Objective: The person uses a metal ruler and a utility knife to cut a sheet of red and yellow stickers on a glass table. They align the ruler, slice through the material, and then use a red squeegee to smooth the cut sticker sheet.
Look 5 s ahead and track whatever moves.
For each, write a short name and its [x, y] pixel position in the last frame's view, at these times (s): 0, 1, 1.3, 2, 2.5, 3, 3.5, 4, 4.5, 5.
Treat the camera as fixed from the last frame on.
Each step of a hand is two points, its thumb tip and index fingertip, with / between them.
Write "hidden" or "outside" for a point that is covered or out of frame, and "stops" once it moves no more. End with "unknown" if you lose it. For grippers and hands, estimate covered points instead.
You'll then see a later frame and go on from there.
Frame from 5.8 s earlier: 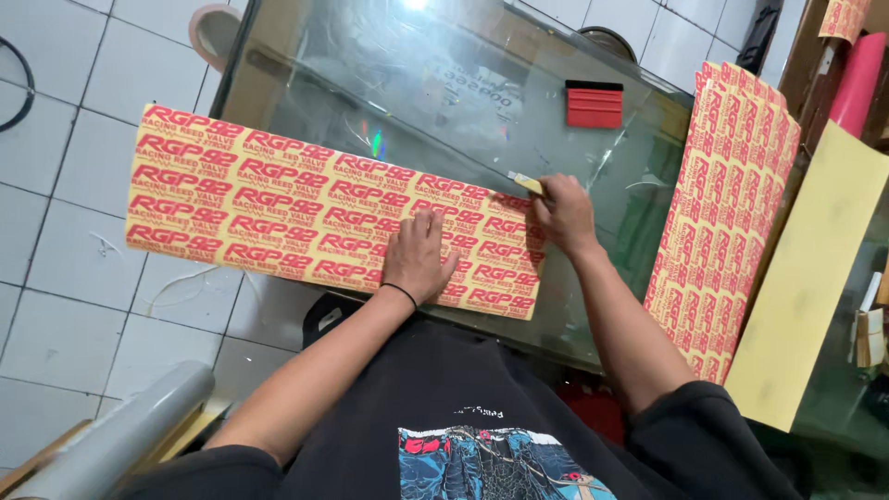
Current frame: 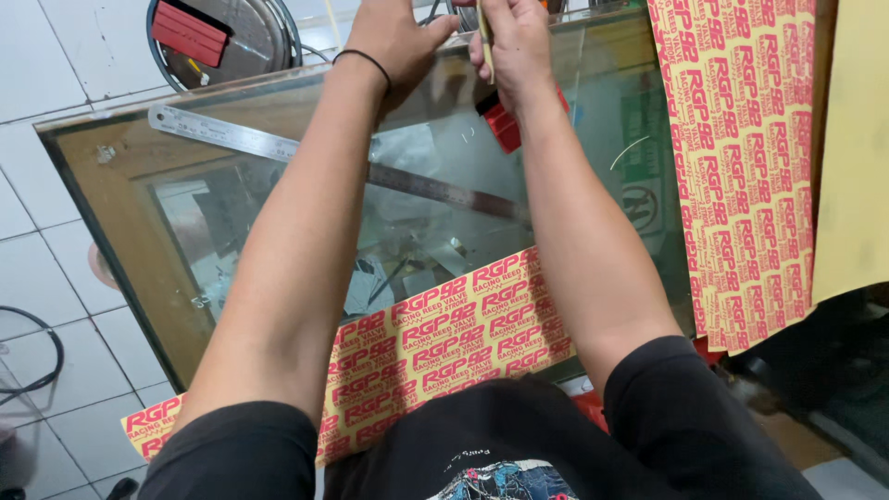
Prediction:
red and yellow sticker sheet: [375, 364] [375, 364] [375, 364] [375, 364] [375, 364] [345, 367] [386, 305] [407, 363] [412, 350] [412, 350]
yellow utility knife: [485, 35] [599, 60] [568, 85] [481, 83] [479, 6] [458, 287] [585, 148] [615, 150] stops
red squeegee with black edge: [511, 121] [511, 121] [511, 121] [511, 121] [511, 121] [511, 121] [511, 121] [535, 153] [661, 230] [608, 302]
right hand: outside/[472, 7] [591, 75]/[602, 54] [556, 86]/[554, 102] [467, 88]/[479, 117] outside/[464, 24] [464, 298]/[460, 271] [588, 156]/[603, 128] [536, 162]/[539, 149] [638, 227]/[663, 229] [601, 294]/[613, 299]

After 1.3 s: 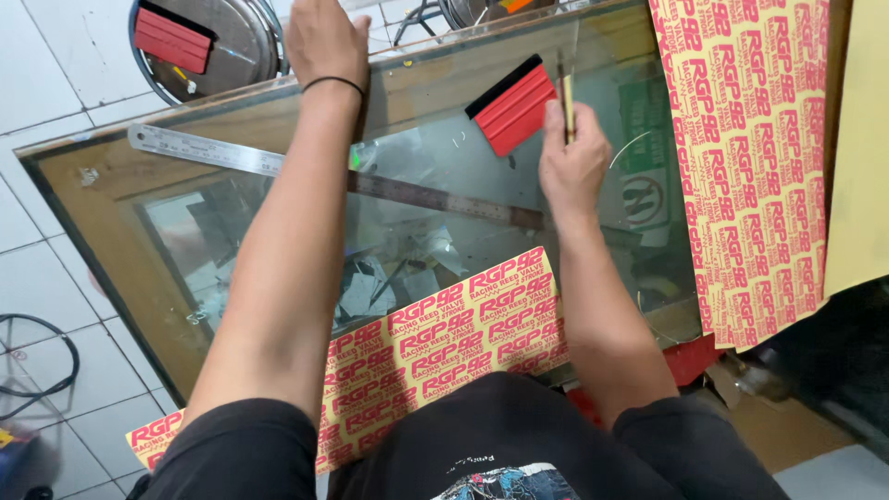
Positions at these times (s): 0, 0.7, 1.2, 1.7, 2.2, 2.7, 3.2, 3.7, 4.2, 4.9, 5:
red and yellow sticker sheet: [378, 372] [378, 372] [378, 372] [350, 387] [388, 327] [411, 384] [415, 376] [415, 376] [334, 370] [413, 311] [411, 320]
yellow utility knife: [567, 100] [476, 104] [471, 25] [460, 308] [587, 162] [618, 162] stops
red squeegee with black edge: [513, 106] [513, 106] [513, 106] [513, 106] [513, 106] [532, 179] [669, 245] [615, 319] [411, 367] [579, 330] [495, 355]
left hand: [363, 17]/[335, 18] [398, 36]/[401, 23] [367, 63]/[373, 82] [429, 374]/[392, 333] [462, 312]/[422, 273] [408, 409]/[352, 407] [417, 359]/[368, 355] [355, 437]/[356, 438] [260, 418]/[240, 415] [342, 387]/[314, 365] [365, 409]/[338, 376]
right hand: [555, 104]/[553, 119] [461, 112]/[475, 139] [439, 9]/[456, 45] [466, 319]/[462, 293] [590, 171]/[605, 141] [534, 187]/[537, 173] [644, 240]/[669, 240] [607, 308]/[619, 312] [412, 371]/[426, 350] [569, 327]/[587, 322] [477, 357]/[493, 343]

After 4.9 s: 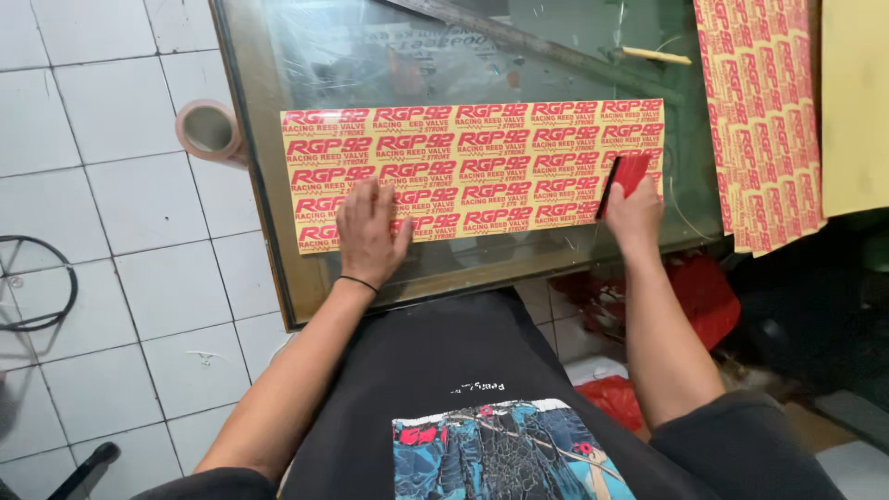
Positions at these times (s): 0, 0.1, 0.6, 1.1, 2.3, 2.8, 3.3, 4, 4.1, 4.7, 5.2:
red and yellow sticker sheet: [475, 172] [476, 173] [476, 173] [476, 173] [476, 173] [476, 173] [480, 188] [499, 129] [513, 131] [746, 92] [747, 71]
red squeegee with black edge: [624, 185] [565, 164] [308, 141] [299, 219] [721, 164] [677, 115] [703, 124] stops
left hand: [411, 218]/[394, 185] [439, 221]/[420, 186] [319, 136]/[305, 155] [306, 214]/[290, 232] [490, 208]/[471, 173] [561, 229]/[537, 163] [560, 237]/[535, 173] [491, 179]/[414, 160] [476, 147]/[438, 132] [718, 25]/[698, 23] [720, 39]/outside
right hand: [613, 187]/[628, 187] [545, 175]/[557, 169] [438, 185]/[444, 157] [434, 187]/[443, 161] [708, 176]/[708, 190] [677, 147]/[687, 115] [659, 173]/[662, 168] [659, 218]/[652, 209] [664, 232]/[655, 223] [798, 225]/[794, 218] [821, 225]/[809, 242]

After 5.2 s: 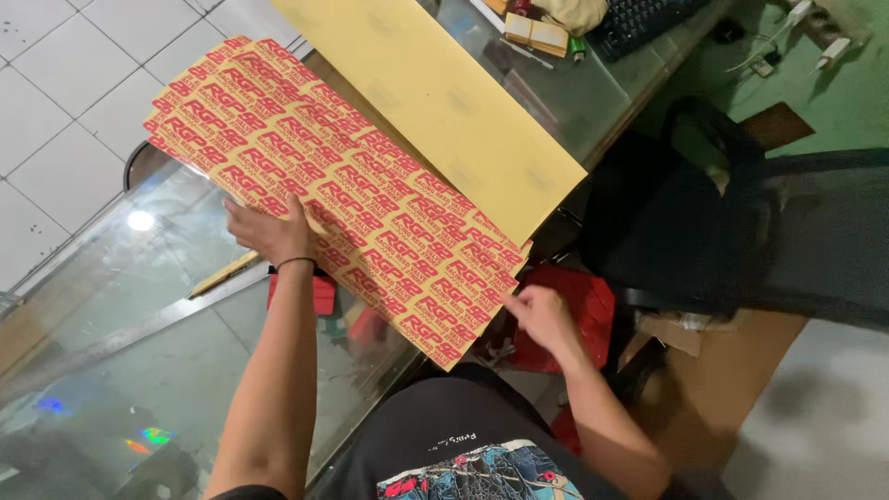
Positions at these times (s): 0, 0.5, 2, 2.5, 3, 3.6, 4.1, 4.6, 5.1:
red and yellow sticker sheet: [333, 208] [323, 226] [348, 220] stops
red and yellow sticker sheet: [438, 97] [400, 96] outside outside outside outside outside outside outside
left hand: [295, 197]/[224, 197] [412, 253]/[367, 223] outside outside outside outside outside outside outside
right hand: [502, 296]/[515, 310] [456, 204]/[463, 182] outside [191, 421]/[195, 407] [196, 381]/[199, 367] [149, 376]/[167, 365] [276, 413]/[281, 367] [303, 403]/[314, 354] [300, 407]/[311, 358]

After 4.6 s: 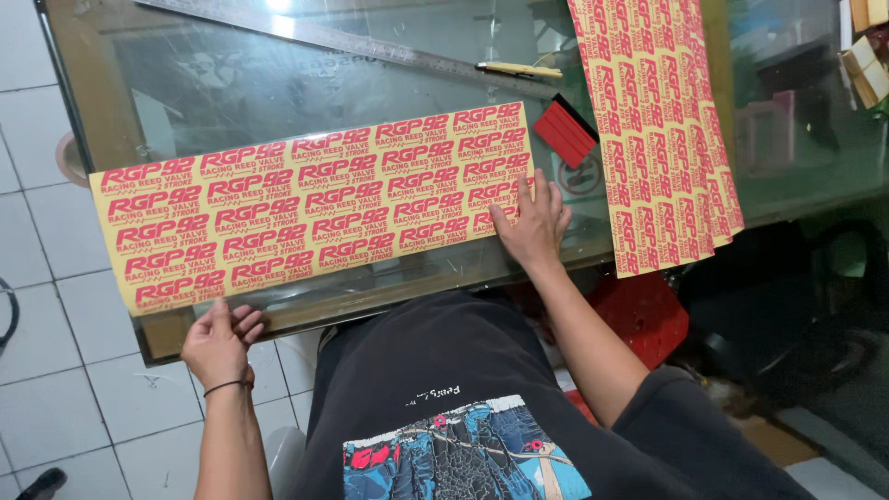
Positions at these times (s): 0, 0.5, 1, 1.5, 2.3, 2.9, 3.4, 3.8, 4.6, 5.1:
red squeegee with black edge: [567, 131] [567, 131] [556, 122] [315, 162] [299, 223] [508, 167] [167, 181] [284, 189] [156, 270] [568, 202]
left hand: [217, 300]/[222, 308] [208, 308]/[211, 321] [348, 218]/[306, 186] [276, 192]/[266, 169] [256, 196]/[255, 170] [210, 215]/[177, 189] [167, 234]/[132, 223] [133, 279]/[128, 271] [139, 300]/[138, 287] [167, 288]/[134, 274]
right hand: [492, 207]/[520, 180] [491, 208]/[519, 180] [554, 153]/[569, 102] [294, 172]/[317, 155] [289, 229]/[312, 221] [495, 163]/[516, 165] [154, 190]/[171, 173] [265, 202]/[288, 188] [141, 276]/[175, 271] [559, 202]/[584, 194]

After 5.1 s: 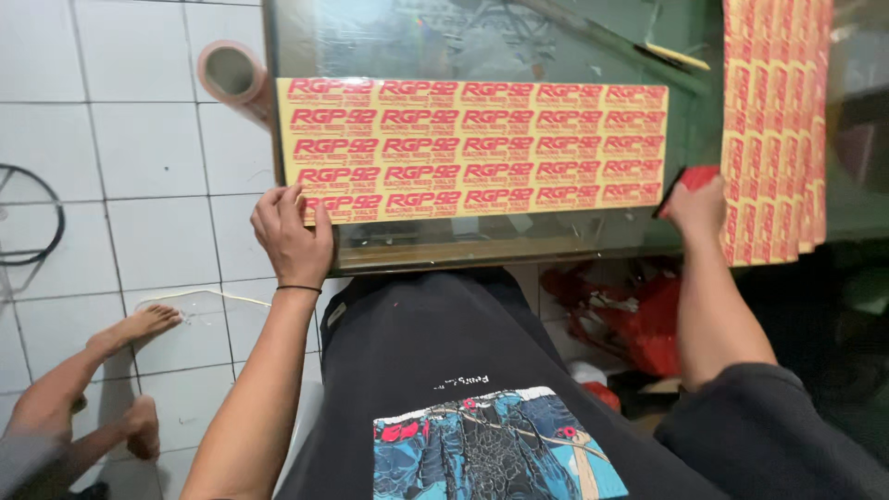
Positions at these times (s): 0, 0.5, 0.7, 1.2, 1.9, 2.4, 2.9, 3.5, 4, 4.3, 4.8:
red squeegee with black edge: [688, 189] [492, 124] [618, 112] [555, 138] [723, 133] [570, 112] [300, 89] [633, 182] [330, 189] [337, 149] [697, 143]
left hand: [323, 207]/[301, 187] [417, 175]/[411, 152] [422, 175]/[416, 154] [461, 151]/[454, 138] [501, 157]/[492, 136] [391, 143]/[384, 130] [301, 155]/[274, 122] [303, 154]/[271, 123] [277, 152]/[277, 126] [284, 138]/[274, 125] [304, 138]/[272, 126]
right hand: [679, 187]/[704, 184] [507, 143]/[497, 112] [620, 129]/[629, 107] [545, 145]/[543, 152] [708, 137]/[718, 144] [555, 109]/[566, 124] [284, 93]/[310, 107] [625, 173]/[626, 189] [319, 186]/[338, 198] [326, 149]/[348, 155] [695, 139]/[701, 148]

